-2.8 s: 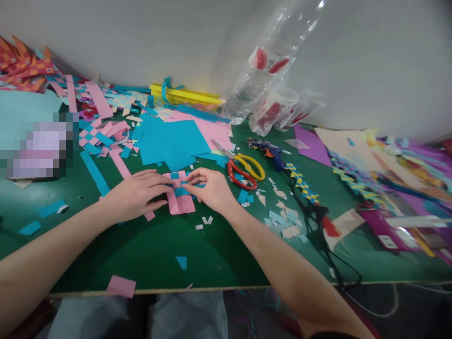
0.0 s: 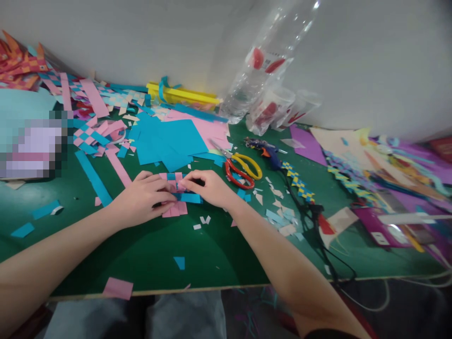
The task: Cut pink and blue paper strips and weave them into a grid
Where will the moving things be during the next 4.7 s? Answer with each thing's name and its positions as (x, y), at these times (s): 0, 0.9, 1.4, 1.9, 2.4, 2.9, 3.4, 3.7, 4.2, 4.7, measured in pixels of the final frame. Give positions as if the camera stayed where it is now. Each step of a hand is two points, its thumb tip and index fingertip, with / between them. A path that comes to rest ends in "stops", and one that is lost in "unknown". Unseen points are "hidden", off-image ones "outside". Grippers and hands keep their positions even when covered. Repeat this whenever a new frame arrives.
pink and blue woven paper strip grid: (174, 194) (172, 193) (173, 193) (176, 192) (173, 177) (167, 189) (170, 203) stops
left hand: (173, 202)/(176, 202) (154, 180)/(160, 173) (157, 185)/(174, 170) (166, 189)/(170, 192) (162, 175)/(161, 175) (162, 178)/(161, 160) (166, 200)/(165, 173) (165, 212)/(164, 169) (164, 205)/(166, 175) (165, 199)/(165, 182)
right hand: (179, 182)/(182, 190) (178, 189)/(182, 193) (181, 190)/(181, 192) (177, 189)/(177, 189) (177, 184)/(175, 184) (182, 177)/(189, 197) (171, 214)/(162, 185) (169, 215)/(162, 181) (170, 205)/(168, 175) (168, 212)/(164, 188)

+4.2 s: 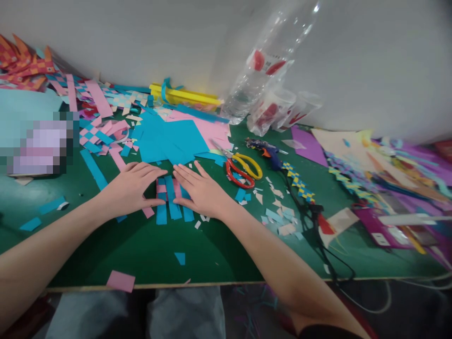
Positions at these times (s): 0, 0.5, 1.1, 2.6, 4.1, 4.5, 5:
left hand: (166, 202)/(168, 173) (167, 197)/(167, 180) (164, 184)/(164, 183) (168, 193)/(165, 192) (167, 192)/(171, 195) (166, 191)/(170, 193) (166, 190)/(165, 183)
right hand: (171, 202)/(170, 174) (170, 209)/(166, 186) (169, 205)/(169, 191) (170, 186)/(169, 188) (185, 168)/(186, 187) (172, 186)/(187, 197) (172, 181)/(180, 186)

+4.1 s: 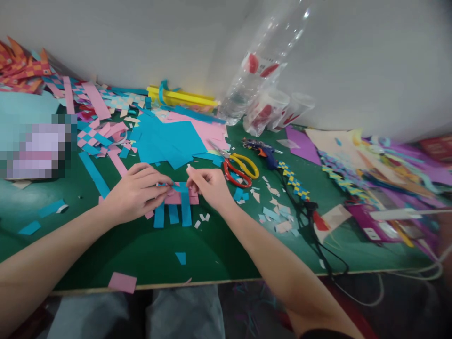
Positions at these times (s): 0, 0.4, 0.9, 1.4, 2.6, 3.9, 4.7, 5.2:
left hand: (167, 193)/(171, 196) (166, 192)/(170, 194) (166, 191)/(164, 184) stops
right hand: (185, 169)/(186, 188) (172, 187)/(187, 198) (172, 182)/(180, 187) (171, 170)/(174, 175) (178, 165)/(180, 173) (179, 165)/(181, 172) (176, 168)/(178, 177) (175, 168)/(176, 176)

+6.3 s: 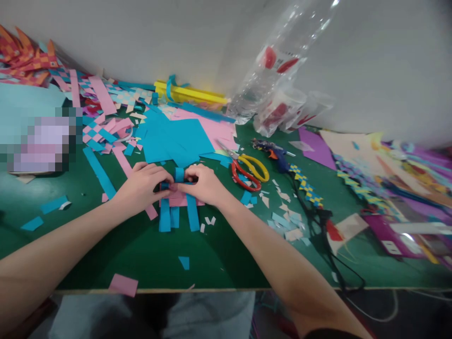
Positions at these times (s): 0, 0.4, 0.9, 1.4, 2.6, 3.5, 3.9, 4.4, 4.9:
left hand: (171, 191)/(170, 186) (174, 194)/(170, 183) (174, 194)/(169, 182) (174, 193)/(169, 182) (173, 193)/(175, 171) (178, 201)/(176, 169) (178, 203)/(176, 172) (179, 202)/(177, 171) (178, 208)/(179, 172)
right hand: (171, 185)/(189, 187) (171, 183)/(182, 188) (172, 182)/(179, 188) stops

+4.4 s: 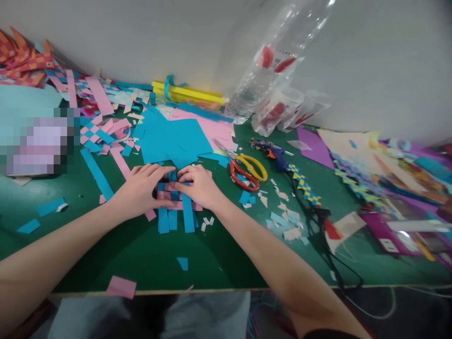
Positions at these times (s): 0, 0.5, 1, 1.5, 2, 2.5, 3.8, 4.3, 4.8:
left hand: (177, 203)/(175, 171) (177, 209)/(177, 172) (177, 206)/(174, 179) (177, 207)/(174, 182) (176, 208)/(174, 180) (177, 209)/(174, 178) (172, 206)/(166, 198) (173, 203)/(168, 199) (172, 206)/(164, 199)
right hand: (170, 184)/(175, 191) (168, 184)/(175, 190) (171, 178)/(177, 184) (174, 185)/(173, 187) (172, 205)/(170, 198) (175, 196)/(173, 198) stops

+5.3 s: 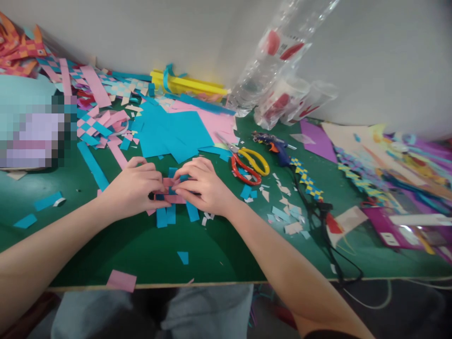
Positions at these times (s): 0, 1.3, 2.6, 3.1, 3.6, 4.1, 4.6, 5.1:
left hand: (172, 199)/(162, 196) (175, 198)/(164, 196) (174, 201)/(172, 183) (173, 196)/(172, 180) (173, 198)/(171, 180) (173, 205)/(175, 195) stops
right hand: (175, 192)/(174, 194) (176, 188)/(169, 185) (186, 179)/(175, 178) (178, 189)/(175, 179) (175, 196)/(174, 186) (176, 194)/(174, 186) (176, 194)/(174, 185) (189, 183)/(179, 183)

